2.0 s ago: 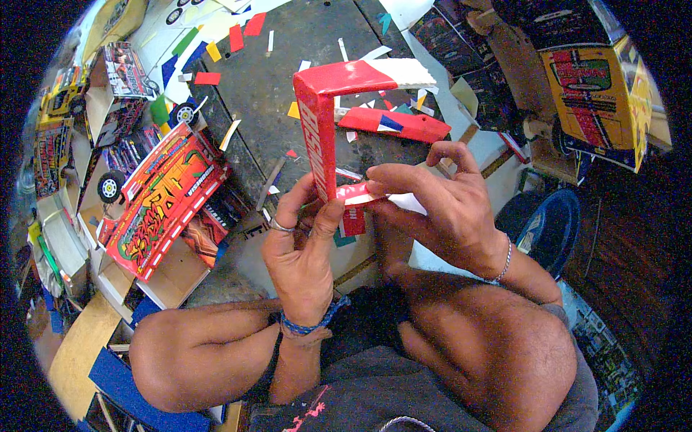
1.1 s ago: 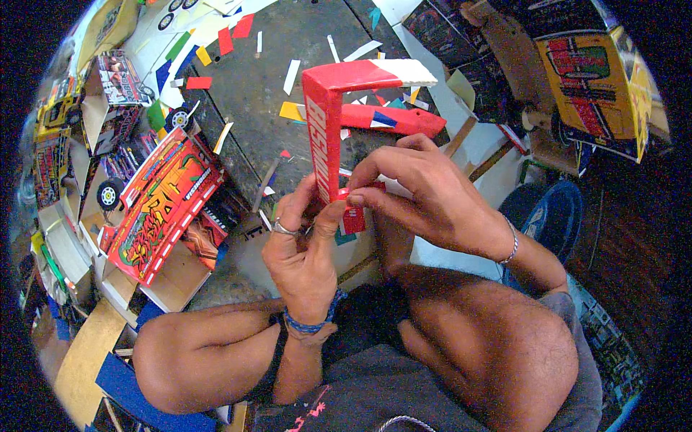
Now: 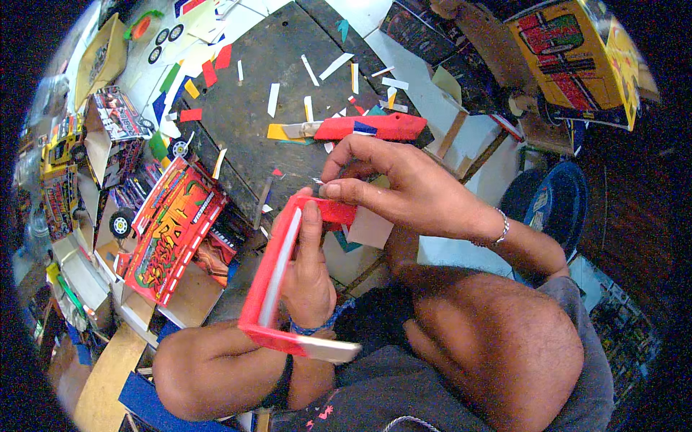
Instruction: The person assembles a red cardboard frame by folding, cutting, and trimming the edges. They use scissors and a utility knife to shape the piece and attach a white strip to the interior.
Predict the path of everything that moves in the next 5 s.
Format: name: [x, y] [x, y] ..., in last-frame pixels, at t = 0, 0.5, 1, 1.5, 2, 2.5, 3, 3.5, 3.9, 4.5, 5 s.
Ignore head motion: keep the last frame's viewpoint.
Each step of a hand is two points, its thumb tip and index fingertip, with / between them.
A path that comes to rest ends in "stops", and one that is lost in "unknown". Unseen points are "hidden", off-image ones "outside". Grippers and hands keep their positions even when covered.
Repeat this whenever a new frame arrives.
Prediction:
red cardboard frame with BISMILLAH lettering: [275, 268] [271, 244] [245, 198] [273, 206] [353, 224] [387, 197] [390, 206] [341, 256] [385, 260] [333, 204] [324, 217]
left hand: [310, 211]/[306, 192] [308, 208]/[303, 194] [296, 207]/[304, 198] [312, 209]/[315, 198] [331, 213]/[333, 201] [332, 214]/[342, 201] [374, 236]/[353, 205] [364, 224]/[346, 205] [340, 224]/[332, 206] [302, 224]/[275, 181] [301, 212]/[290, 186]
right hand: [333, 206]/[335, 178] [336, 225]/[333, 192] [365, 203]/[343, 184] [376, 234]/[362, 228] [365, 226]/[353, 207] [369, 223]/[362, 177] [368, 215]/[365, 186] [373, 231]/[361, 201] [368, 207]/[352, 189] [364, 203]/[351, 195] [367, 156]/[357, 138]

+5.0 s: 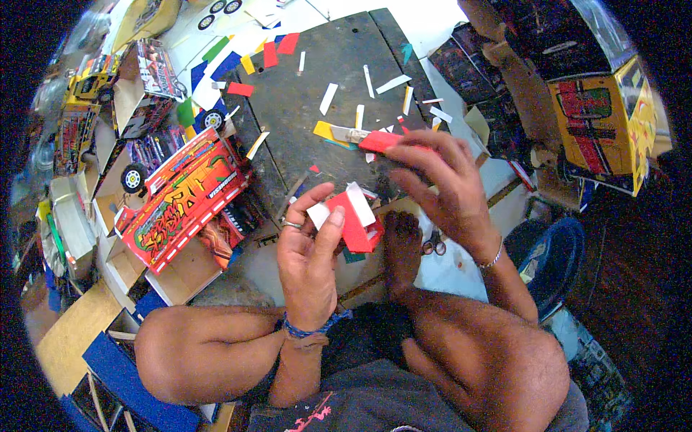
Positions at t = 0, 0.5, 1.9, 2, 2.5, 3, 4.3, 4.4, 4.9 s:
red cardboard frame with BISMILLAH lettering: [353, 221] [356, 223] [374, 232] [377, 234] [382, 238] [373, 230] [377, 234] stops
black-handled scissors: [434, 241] [434, 241] [431, 240] [435, 245] [446, 250] [422, 264] [412, 271] [413, 269] [410, 265]
left hand: [333, 211]/[324, 184] [330, 212]/[329, 191] [360, 227]/[348, 208] [364, 232]/[351, 213] [378, 232]/[366, 214] [346, 225]/[335, 201] [335, 235]/[328, 213] stops
right hand: [402, 174]/[399, 156] [442, 248]/[453, 250] [430, 253]/[440, 255] [436, 259]/[443, 260] [456, 272]/[454, 263] [438, 298]/[442, 275] [429, 307]/[439, 286] [428, 304]/[438, 283] [424, 300]/[432, 281]

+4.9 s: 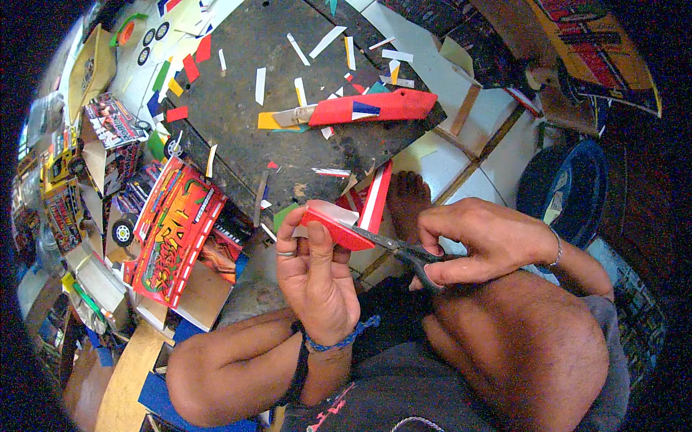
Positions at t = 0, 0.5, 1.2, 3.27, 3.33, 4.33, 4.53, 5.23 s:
red cardboard frame with BISMILLAH lettering: [360, 216] [362, 215] [372, 216] [369, 223] [369, 224] [401, 197] [402, 196] [416, 199]
black-handled scissors: [400, 249] [395, 245] [392, 242] [408, 247] [411, 248] [482, 240] [485, 240] [488, 213]
left hand: [311, 231]/[299, 206] [312, 231]/[300, 205] [323, 232]/[311, 205] [324, 239]/[315, 213] [331, 242]/[317, 218] [436, 231]/[427, 226] [437, 231]/[429, 224] [424, 227]/[410, 214]
right hand: [430, 282]/[439, 253] [429, 278]/[437, 249] [428, 274]/[437, 246] [437, 279]/[444, 245] [448, 283]/[453, 249] [504, 269]/[514, 248] [505, 269]/[518, 248] [487, 249]/[484, 214]

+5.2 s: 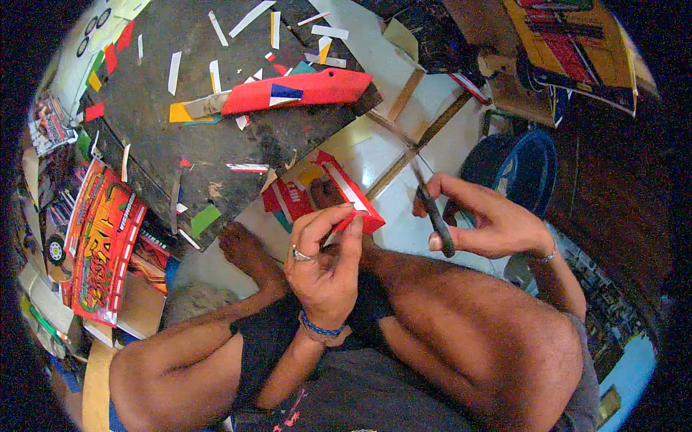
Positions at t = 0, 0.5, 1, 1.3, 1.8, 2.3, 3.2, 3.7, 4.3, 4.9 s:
red cardboard frame with BISMILLAH lettering: [347, 192] [313, 189] [318, 182] [298, 185] [342, 224] [168, 226] [159, 242] [165, 229] [174, 226] [188, 205]
black-handled scissors: [429, 205] [349, 212] [353, 192] [354, 188] [441, 183] [363, 249] [350, 250] [360, 248] [351, 252] [362, 263]
left hand: [357, 223]/[341, 210] [337, 225]/[312, 209] [357, 230]/[331, 203] [391, 250]/[383, 231] [406, 332]/[411, 311] [277, 245]/[241, 226] [271, 247]/[236, 232] [261, 250]/[222, 229] [269, 257]/[223, 238] [267, 270]/[209, 240]
right hand: [429, 246]/[424, 206] [378, 230]/[379, 180] [383, 213]/[384, 163] [389, 210]/[384, 157] [436, 238]/[433, 208] [393, 286]/[393, 251] [384, 288]/[396, 259] [389, 288]/[395, 254] [385, 291]/[394, 259] [394, 296]/[395, 257]

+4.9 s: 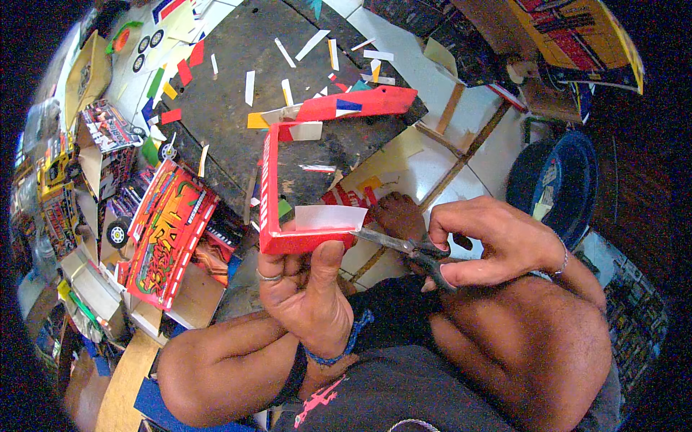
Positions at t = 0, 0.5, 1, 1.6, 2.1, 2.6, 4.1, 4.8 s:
red cardboard frame with BISMILLAH lettering: [269, 189] [283, 181] [296, 177] [316, 169] [318, 167] [328, 166] [361, 167] [312, 177]
black-handled scissors: [415, 252] [417, 253] [418, 253] [434, 261] [430, 256] [431, 256] [428, 257] [445, 171]
red sticker offcut with white backing: hidden hidden hidden hidden hidden hidden [401, 228] [375, 192]
left hand: [334, 246]/[285, 221] [339, 252]/[292, 222] [342, 257]/[296, 218] [362, 258]/[314, 200] [368, 256]/[321, 202] [377, 263]/[329, 204] [397, 269]/[362, 209] [345, 250]/[335, 225]
right hand: [443, 282]/[445, 248] [447, 286]/[445, 250] [446, 286]/[446, 248] [463, 291]/[465, 257] [459, 290]/[465, 254] [460, 294]/[468, 253] [458, 289]/[466, 254] [445, 193]/[449, 187]

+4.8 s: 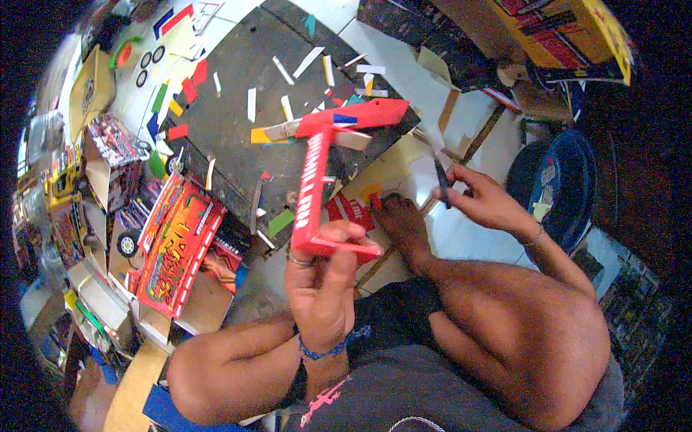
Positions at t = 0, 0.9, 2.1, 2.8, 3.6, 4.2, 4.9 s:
red cardboard frame with BISMILLAH lettering: [313, 188] [220, 185] [218, 184] [206, 194] [200, 199] [207, 196] [213, 192]
black-handled scissors: [441, 176] [421, 157] [434, 169] stops
red sticker offcut with white backing: [375, 202] [375, 202] [425, 119] [407, 114] stops
left hand: [345, 255]/[335, 231] [255, 225]/[237, 210] [261, 224]/[243, 209] [277, 223]/[259, 209] [271, 228]/[256, 214] [274, 229]/[254, 211] [279, 226]/[257, 209]
right hand: [442, 197]/[446, 192] [398, 170]/[395, 158] [431, 125]/[427, 128] [399, 155]/[397, 149] [408, 170]/[406, 164] [429, 104]/[433, 92] [370, 69]/[361, 59]

